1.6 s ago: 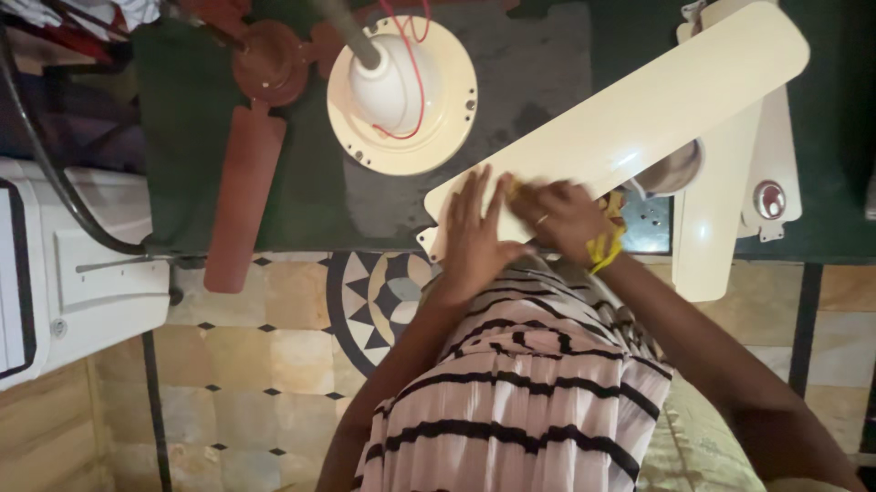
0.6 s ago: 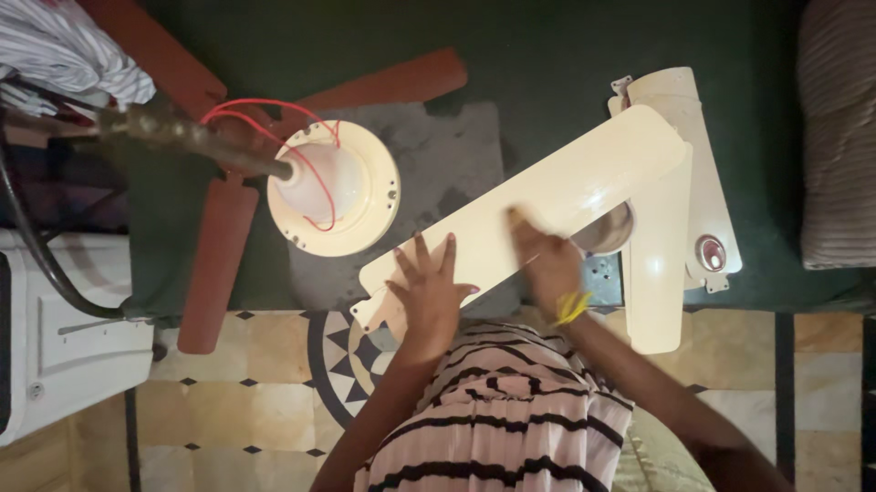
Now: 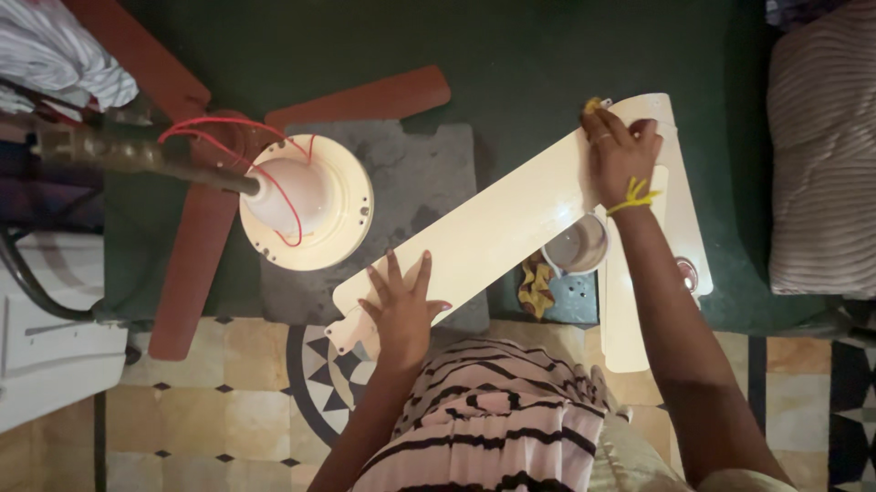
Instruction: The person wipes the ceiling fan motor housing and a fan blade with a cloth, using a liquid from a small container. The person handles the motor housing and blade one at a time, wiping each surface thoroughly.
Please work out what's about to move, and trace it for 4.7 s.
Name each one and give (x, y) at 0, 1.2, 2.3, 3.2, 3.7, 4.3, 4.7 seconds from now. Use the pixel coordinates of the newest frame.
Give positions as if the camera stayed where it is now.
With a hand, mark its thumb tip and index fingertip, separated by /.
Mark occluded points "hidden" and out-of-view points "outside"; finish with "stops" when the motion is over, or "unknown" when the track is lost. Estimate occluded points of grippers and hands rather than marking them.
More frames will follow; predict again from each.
yellow patterned cloth: (594, 108) (343, 332) hidden hidden hidden hidden hidden
long cream fan blade: (490, 228) (505, 238) (456, 235) stops
left hand: (453, 304)/(426, 253) (351, 348)/(344, 327) (508, 333)/(515, 319) (559, 303)/(553, 290) (551, 313)/(544, 304) (549, 307)/(543, 295) (558, 314)/(552, 303)
right hand: (596, 139)/(586, 119) (372, 352)/(347, 337) (554, 230)/(562, 225) (551, 232)/(549, 222) (555, 217)/(556, 215) (596, 225)/(581, 242) (614, 211)/(598, 243)

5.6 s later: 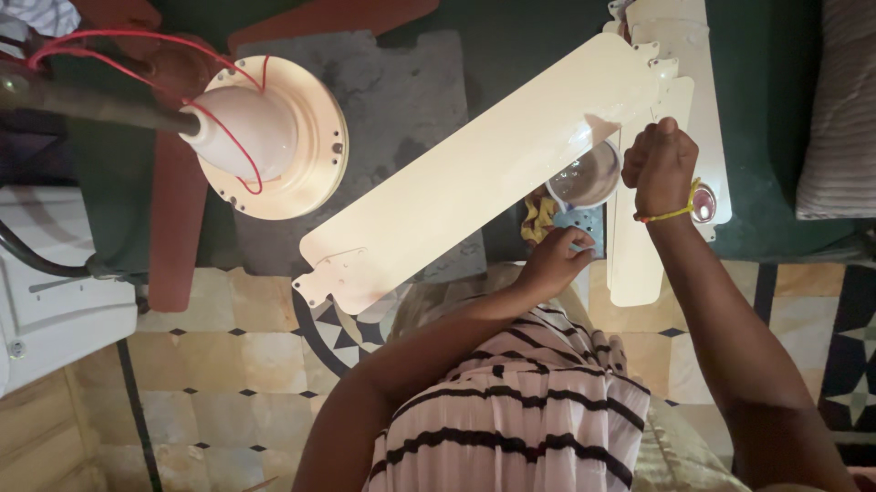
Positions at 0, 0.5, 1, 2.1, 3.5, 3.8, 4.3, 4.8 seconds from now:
yellow patterned cloth: hidden (629, 165) (589, 167) (459, 220) (420, 210) (439, 209) (477, 207) (470, 243)
left hand: (593, 254)/(587, 243) (596, 220)/(591, 211) (566, 184)/(555, 169) (369, 225)/(372, 220) (398, 200)/(397, 162) (419, 202)/(426, 173) (455, 214)/(471, 200) (465, 243)/(457, 229)
right hand: (673, 114)/(659, 159) (646, 134)/(641, 139) (588, 180)/(601, 141) (604, 150)/(609, 139) (570, 229)/(567, 224) (569, 280)/(579, 231) (518, 224)/(517, 217) (490, 219)/(480, 210)

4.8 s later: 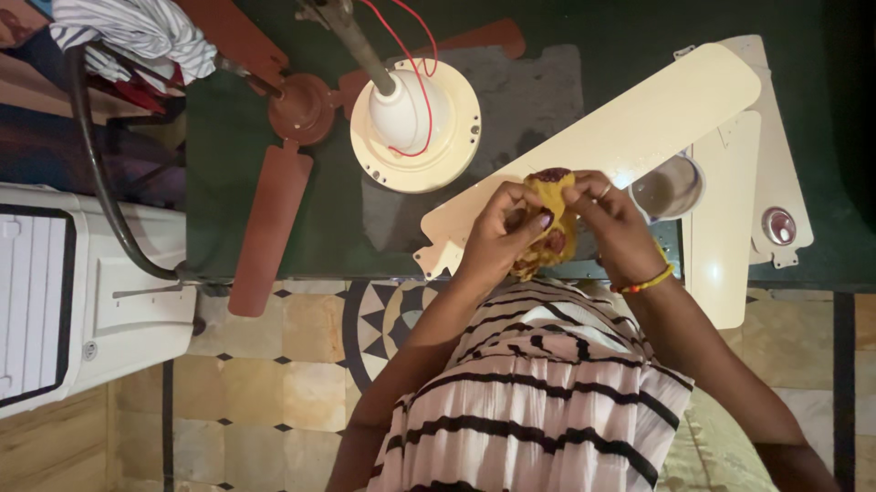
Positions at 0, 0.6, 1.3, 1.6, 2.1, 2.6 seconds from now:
yellow patterned cloth: (549, 216) (566, 190) (558, 180) (580, 172) (492, 211) (621, 167)
long cream fan blade: (591, 157) (591, 157) (590, 168) (605, 164) (623, 151) (622, 157)
left hand: (543, 218)/(536, 206) (518, 208)/(510, 182) (477, 278)/(444, 227) (466, 283)/(433, 244) (476, 272)/(451, 246) (485, 267)/(458, 242)
right hand: (573, 190)/(561, 186) (632, 179)/(644, 160) (588, 178)/(598, 147) (548, 199)/(560, 156) (477, 256)/(467, 230) (594, 198)/(594, 174)

